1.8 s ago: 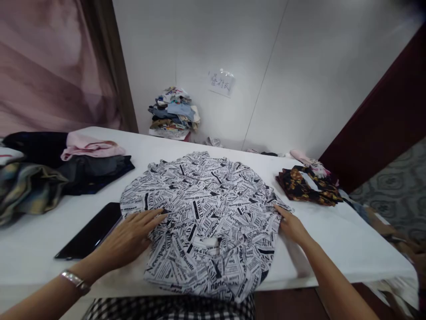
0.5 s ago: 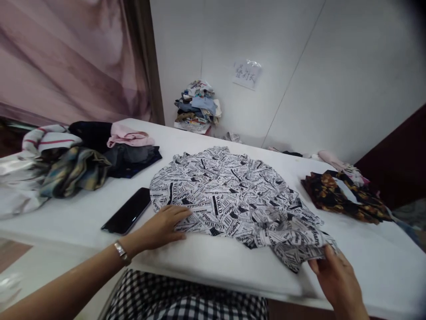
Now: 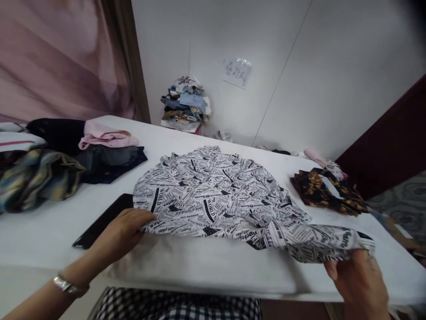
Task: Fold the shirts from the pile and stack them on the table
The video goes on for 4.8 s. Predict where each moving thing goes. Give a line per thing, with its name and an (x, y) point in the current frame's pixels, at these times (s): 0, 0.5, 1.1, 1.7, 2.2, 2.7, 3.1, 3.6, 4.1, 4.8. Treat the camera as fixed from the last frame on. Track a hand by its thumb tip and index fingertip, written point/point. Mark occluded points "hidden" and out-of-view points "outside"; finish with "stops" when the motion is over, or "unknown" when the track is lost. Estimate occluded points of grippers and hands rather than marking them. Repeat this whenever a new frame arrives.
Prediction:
black-and-white newspaper print shirt: (230, 203) (222, 180) (213, 179) (228, 196) (218, 196) (213, 197) (210, 196) (211, 194) stops
left hand: (138, 229)/(156, 221) (180, 159)/(177, 162) (164, 189)/(170, 185) (159, 222)/(171, 213) (175, 207)/(184, 206) (174, 205)/(185, 204) (174, 206)/(185, 203) (174, 204)/(185, 203) (179, 203)/(186, 202) (182, 204)/(185, 189)
right hand: (352, 246)/(330, 246) (289, 149)/(289, 151) (290, 213)/(285, 212) (317, 229)/(312, 222) (259, 222)/(257, 210) (270, 176)/(268, 176) (264, 170)/(263, 172) (255, 222)/(252, 221) (277, 196)/(279, 195) (224, 214)/(214, 202)

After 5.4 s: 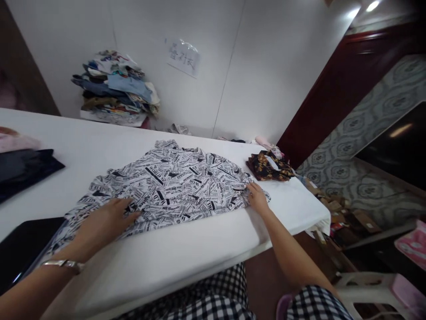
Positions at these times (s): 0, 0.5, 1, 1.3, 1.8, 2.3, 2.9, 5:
black-and-white newspaper print shirt: (174, 188) (172, 192) (171, 190) (183, 186) (188, 189) (185, 189) (187, 189) (173, 188)
right hand: (250, 193)/(244, 185) (246, 198)/(240, 198) (249, 207)/(245, 198) (248, 203)/(244, 201) (245, 201)/(241, 198) (230, 198)/(225, 199) (231, 207)/(225, 205) (253, 197)/(247, 193)

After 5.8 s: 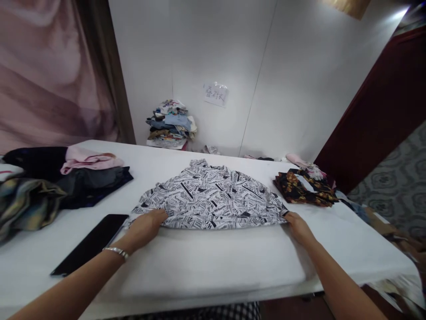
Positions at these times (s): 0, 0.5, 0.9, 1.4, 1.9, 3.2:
black-and-white newspaper print shirt: (212, 199) (216, 214) (213, 221) (215, 225) (212, 221) (208, 222)
left hand: (154, 224)/(166, 225) (158, 248)/(176, 233) (201, 207)/(199, 196) (197, 203)/(194, 194) (197, 203)/(194, 195) unknown
right hand: (291, 224)/(279, 218) (301, 236)/(287, 226) (251, 190)/(245, 188) (222, 170)/(225, 171) (213, 169)/(213, 169) (242, 165)/(240, 163)

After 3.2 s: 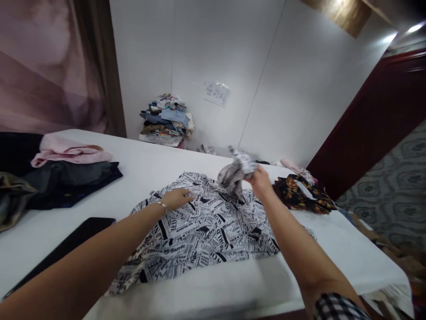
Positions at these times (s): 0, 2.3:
black-and-white newspaper print shirt: (208, 229) (200, 237)
right hand: (247, 168)/(245, 166) (241, 178)/(237, 167)

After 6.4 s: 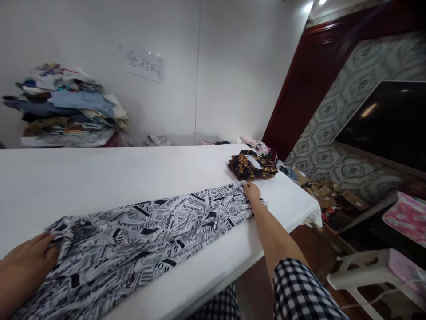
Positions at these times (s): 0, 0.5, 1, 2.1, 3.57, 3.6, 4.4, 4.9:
black-and-white newspaper print shirt: (150, 240) (151, 244) (156, 243) (185, 231) (188, 230) (189, 230) (203, 225) (210, 221)
right hand: (245, 183)/(246, 186) (212, 194)/(217, 185) (207, 194)/(210, 184) (195, 216)/(192, 199) (185, 234)/(179, 234) (186, 234)/(179, 234) (189, 225)/(182, 223) (193, 219)/(187, 219)

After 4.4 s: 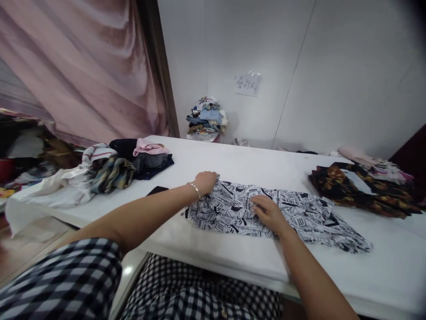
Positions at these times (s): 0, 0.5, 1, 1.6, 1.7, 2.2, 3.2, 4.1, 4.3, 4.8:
black-and-white newspaper print shirt: (266, 213) (274, 214) (269, 214) (267, 211) (266, 210) (258, 209) (234, 203) (254, 205) (251, 208) (246, 208)
left hand: (212, 186)/(215, 182) (241, 196)/(238, 188) (201, 195)/(199, 197) (230, 198)/(230, 204) (226, 199)/(230, 201) (220, 199)/(213, 195) (194, 183)/(198, 176) (215, 199)/(212, 196) (221, 193)/(216, 190) (223, 193)/(217, 188)
right hand: (254, 206)/(249, 202) (259, 204)/(254, 201) (249, 209)/(244, 202) (233, 218)/(229, 210) (235, 217)/(231, 209) (250, 216)/(243, 208) (218, 208)/(218, 198) (244, 204)/(251, 189) (246, 207)/(251, 190) (248, 209)/(249, 191)

